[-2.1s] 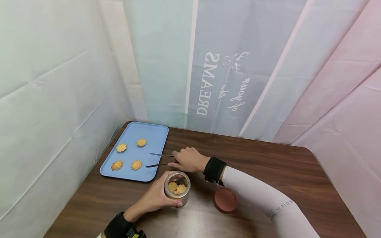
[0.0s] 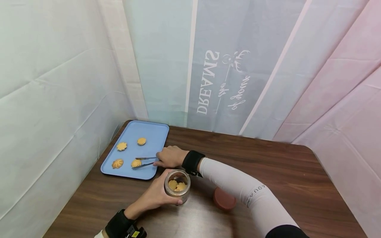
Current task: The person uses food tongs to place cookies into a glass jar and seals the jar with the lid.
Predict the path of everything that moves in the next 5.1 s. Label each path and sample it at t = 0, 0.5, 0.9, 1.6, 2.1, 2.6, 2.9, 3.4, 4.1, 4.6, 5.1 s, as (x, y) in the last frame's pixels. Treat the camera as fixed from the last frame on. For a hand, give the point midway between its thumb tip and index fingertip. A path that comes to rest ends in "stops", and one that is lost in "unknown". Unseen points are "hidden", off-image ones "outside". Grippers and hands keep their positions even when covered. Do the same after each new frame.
metal food tongs: (149, 161) (150, 161) (152, 161) (156, 160) (161, 157) (166, 157) (172, 156) (181, 155) (189, 167) (194, 174) (195, 172)
round swirl cookie: (136, 163) (138, 163) (141, 162) (144, 160) (148, 158) (152, 158) (157, 157) (165, 155) (171, 166) (176, 174) (179, 188)
right hand: (160, 165) (162, 165) (164, 165) (169, 164) (174, 163) (180, 163) (185, 163) (196, 162) (206, 174) (212, 181) (211, 181)

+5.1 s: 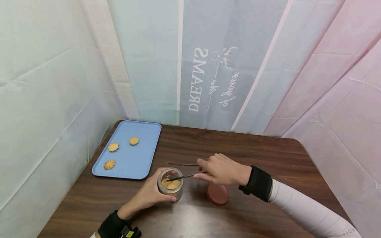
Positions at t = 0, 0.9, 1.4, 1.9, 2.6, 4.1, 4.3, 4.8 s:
metal food tongs: (187, 170) (185, 166) (185, 161) (183, 154) (174, 149) (163, 143) (160, 143) (153, 144)
right hand: (203, 177) (198, 174) (198, 169) (194, 161) (187, 156) (173, 149) (170, 150) (164, 150)

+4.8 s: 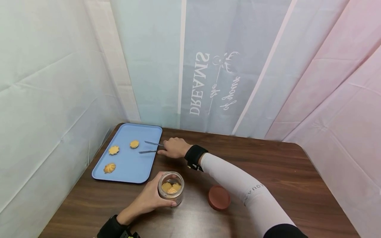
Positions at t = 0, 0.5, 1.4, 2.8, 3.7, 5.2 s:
metal food tongs: (154, 147) (148, 144) (146, 145) (151, 142) (162, 145) (190, 178)
round scalloped cookie: (135, 144) (135, 144) (135, 144) (141, 141) (149, 143) (172, 178)
right hand: (165, 153) (160, 151) (156, 151) (162, 149) (175, 152) (209, 185)

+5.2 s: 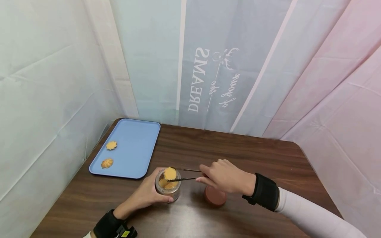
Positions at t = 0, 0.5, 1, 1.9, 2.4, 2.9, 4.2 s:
metal food tongs: (188, 175) (186, 177) (186, 173) (166, 146) (151, 147) (138, 150) (120, 158)
round scalloped cookie: (170, 174) (168, 178) (168, 185) (168, 185) (164, 187) (161, 188) (159, 188)
glass jar: (168, 183) (168, 183) (168, 183) (167, 185) (163, 186) (160, 187) (159, 188)
left hand: (173, 185) (173, 185) (173, 186) (172, 188) (170, 189) (166, 190) (164, 191)
right hand: (207, 182) (204, 184) (204, 180) (179, 152) (164, 152) (150, 154) (131, 161)

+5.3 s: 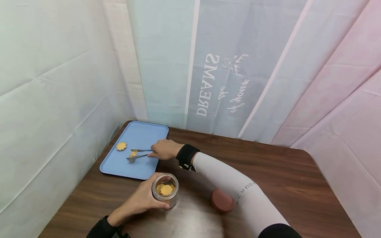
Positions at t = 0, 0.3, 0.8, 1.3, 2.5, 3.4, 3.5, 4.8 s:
metal food tongs: (142, 153) (148, 152) (154, 151) (162, 152) (183, 171) (180, 166) (180, 164) (148, 143)
shell-shaped ridged cookie: (133, 154) (139, 154) (144, 152) (151, 152) (167, 173) (166, 184) stops
right hand: (154, 157) (159, 157) (166, 155) (176, 157) (201, 178) (195, 173) (194, 171) (159, 149)

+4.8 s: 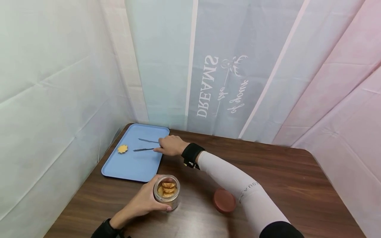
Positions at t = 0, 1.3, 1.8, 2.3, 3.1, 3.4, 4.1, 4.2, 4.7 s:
metal food tongs: (149, 145) (136, 147) (134, 148) (135, 148) (145, 146) (150, 146) (164, 148) (167, 150) (178, 153)
flower-shaped cookie: (123, 149) (123, 149) (123, 148) (124, 147) (134, 144) (139, 144) (152, 146) (154, 148) (165, 151)
right hand: (161, 151) (146, 151) (143, 152) (144, 152) (155, 151) (161, 151) (176, 154) (179, 155) (193, 159)

